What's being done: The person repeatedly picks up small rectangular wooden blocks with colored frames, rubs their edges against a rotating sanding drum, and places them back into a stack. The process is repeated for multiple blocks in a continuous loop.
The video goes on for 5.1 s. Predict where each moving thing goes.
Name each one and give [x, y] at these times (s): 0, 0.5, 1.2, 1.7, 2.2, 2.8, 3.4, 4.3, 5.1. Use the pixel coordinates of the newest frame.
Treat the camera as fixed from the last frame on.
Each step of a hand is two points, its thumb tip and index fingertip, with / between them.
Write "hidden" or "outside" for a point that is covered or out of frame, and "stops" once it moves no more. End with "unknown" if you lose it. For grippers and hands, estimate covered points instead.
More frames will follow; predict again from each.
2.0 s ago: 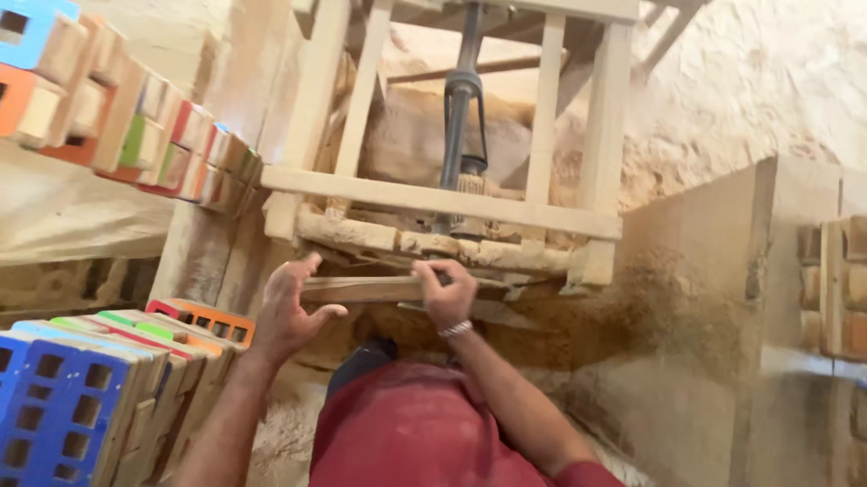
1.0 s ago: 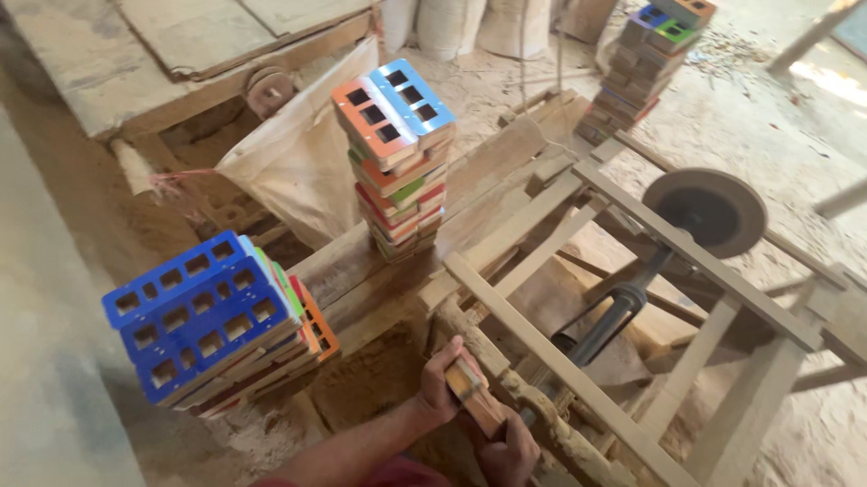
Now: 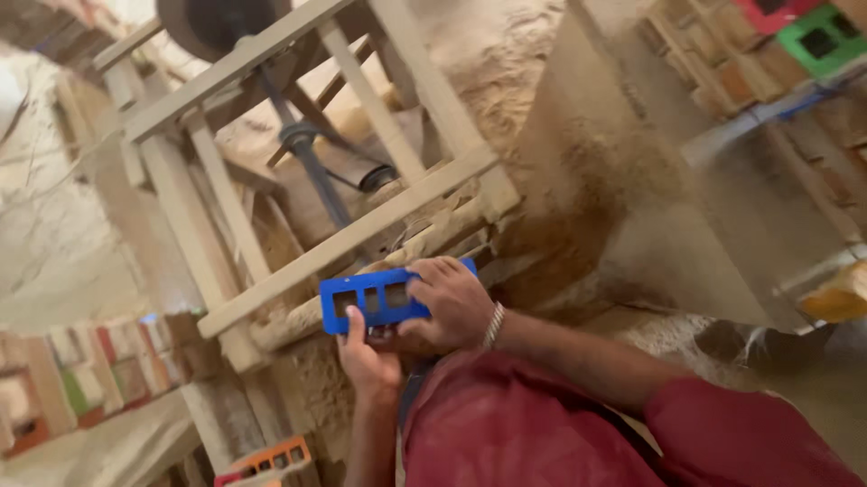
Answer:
wooden block with blue frame: [393, 295] [556, 102] outside hidden hidden hidden hidden hidden hidden
wooden block with dark blue frame: outside outside outside outside outside [451, 377] [451, 287] [397, 344] [389, 339]
left hand: [354, 309]/[350, 292] [495, 161]/[489, 149] [417, 289]/[425, 292] [260, 482]/[242, 477] outside [486, 351]/[478, 344] [388, 274]/[390, 278] [341, 343]/[340, 352] [316, 362]/[346, 352]
right hand: [406, 322]/[411, 282] [569, 133]/[596, 120] outside [508, 164]/[515, 149] [482, 190]/[487, 177] [492, 235]/[487, 266] [475, 229]/[492, 218] [424, 293]/[434, 290] [415, 341]/[424, 299]

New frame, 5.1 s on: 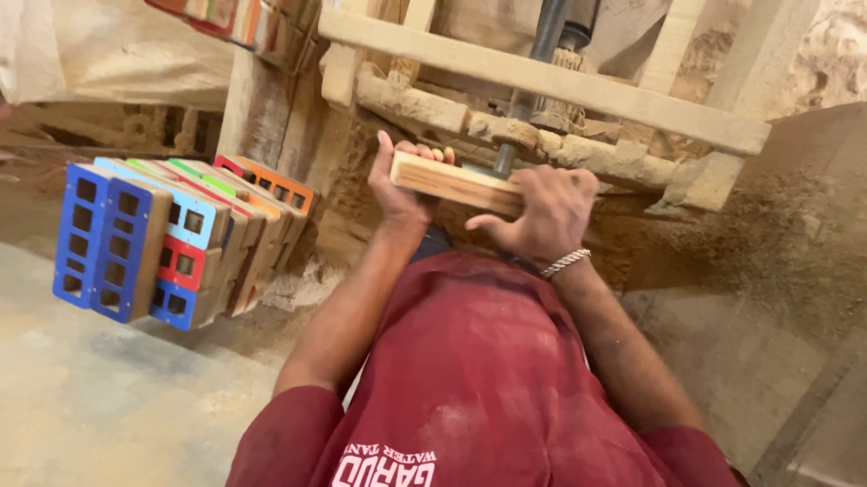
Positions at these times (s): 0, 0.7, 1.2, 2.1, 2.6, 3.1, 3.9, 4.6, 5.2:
wooden block with dark blue frame: [467, 187] [445, 170] [443, 176] [587, 220] [499, 206] [459, 180] [476, 190] [439, 181] [640, 198]
left hand: [374, 133]/[408, 154] [372, 140]/[405, 158] [374, 141]/[405, 159] [534, 225]/[537, 186] [450, 207]/[461, 181] [416, 197]/[400, 152] [387, 132]/[414, 160] [390, 142]/[414, 157] [565, 174]/[570, 162]
right hand: [473, 209]/[516, 188] [438, 193]/[465, 165] [432, 195]/[453, 163] [639, 212]/[641, 214] [556, 199]/[554, 202] [527, 159]/[523, 174] [479, 194]/[483, 174] [436, 192]/[445, 173] [575, 291]/[627, 231]

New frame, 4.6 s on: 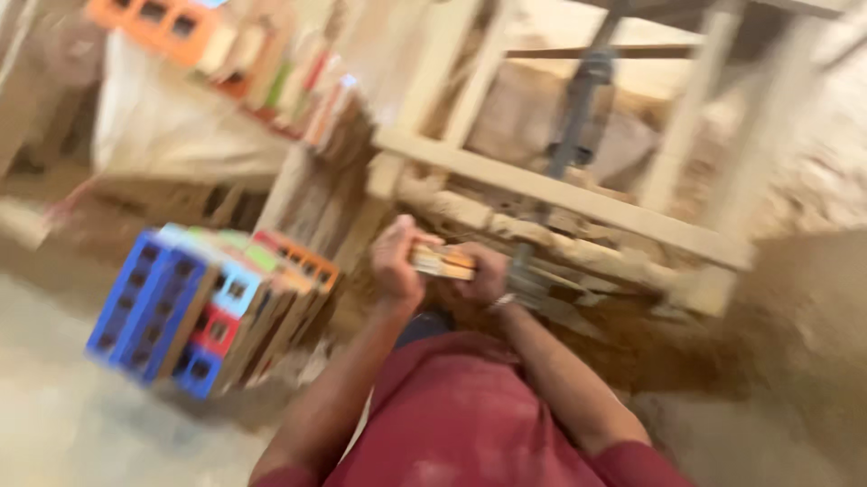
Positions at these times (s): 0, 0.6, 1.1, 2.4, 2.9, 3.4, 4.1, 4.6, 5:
wooden block with dark blue frame: [444, 261] [584, 262] outside hidden hidden hidden hidden hidden hidden
wooden block with dark blue frame and yellow side: [163, 314] hidden hidden [163, 361] [185, 342] [470, 348] [583, 341] [563, 328] [471, 308]
left hand: [401, 225]/[422, 236] [561, 248]/[566, 236] [730, 338]/[728, 338] [209, 360]/[159, 361] [212, 371]/[187, 372] [449, 395]/[439, 376] [521, 284]/[530, 301] [505, 261]/[502, 286] [421, 254]/[422, 279]
right hand: [443, 265]/[450, 248] [577, 362]/[620, 305] outside [604, 304]/[626, 280] [607, 318]/[627, 295] [605, 321]/[583, 312] [649, 327]/[665, 336] [604, 320]/[620, 335] [521, 298]/[530, 305]

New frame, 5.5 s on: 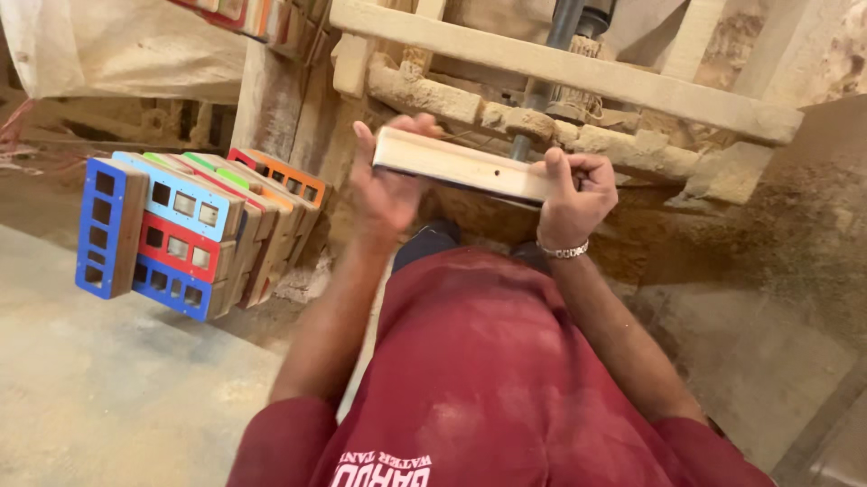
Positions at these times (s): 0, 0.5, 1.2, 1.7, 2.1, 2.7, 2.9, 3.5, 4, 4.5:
wooden block with dark blue frame and yellow side: [465, 166] [483, 180] [441, 168] [606, 183] [593, 216] [500, 203] [458, 203] [482, 188] [441, 197] [437, 190]
left hand: [347, 128]/[392, 133] [388, 124]/[420, 145] [372, 126]/[408, 139] [534, 215]/[531, 170] [540, 208]/[550, 189] [462, 206]/[465, 180] [430, 214]/[423, 183] [369, 149]/[438, 152] [371, 155]/[413, 176] [371, 155]/[413, 172]
right hand: [544, 153]/[556, 162] [467, 178]/[483, 162] [455, 165]/[463, 143] [669, 214]/[696, 159] [639, 208]/[651, 213] [544, 194]/[555, 197] [499, 190]/[507, 191] [560, 188]/[575, 189] [452, 203]/[472, 181] [451, 190]/[462, 171]

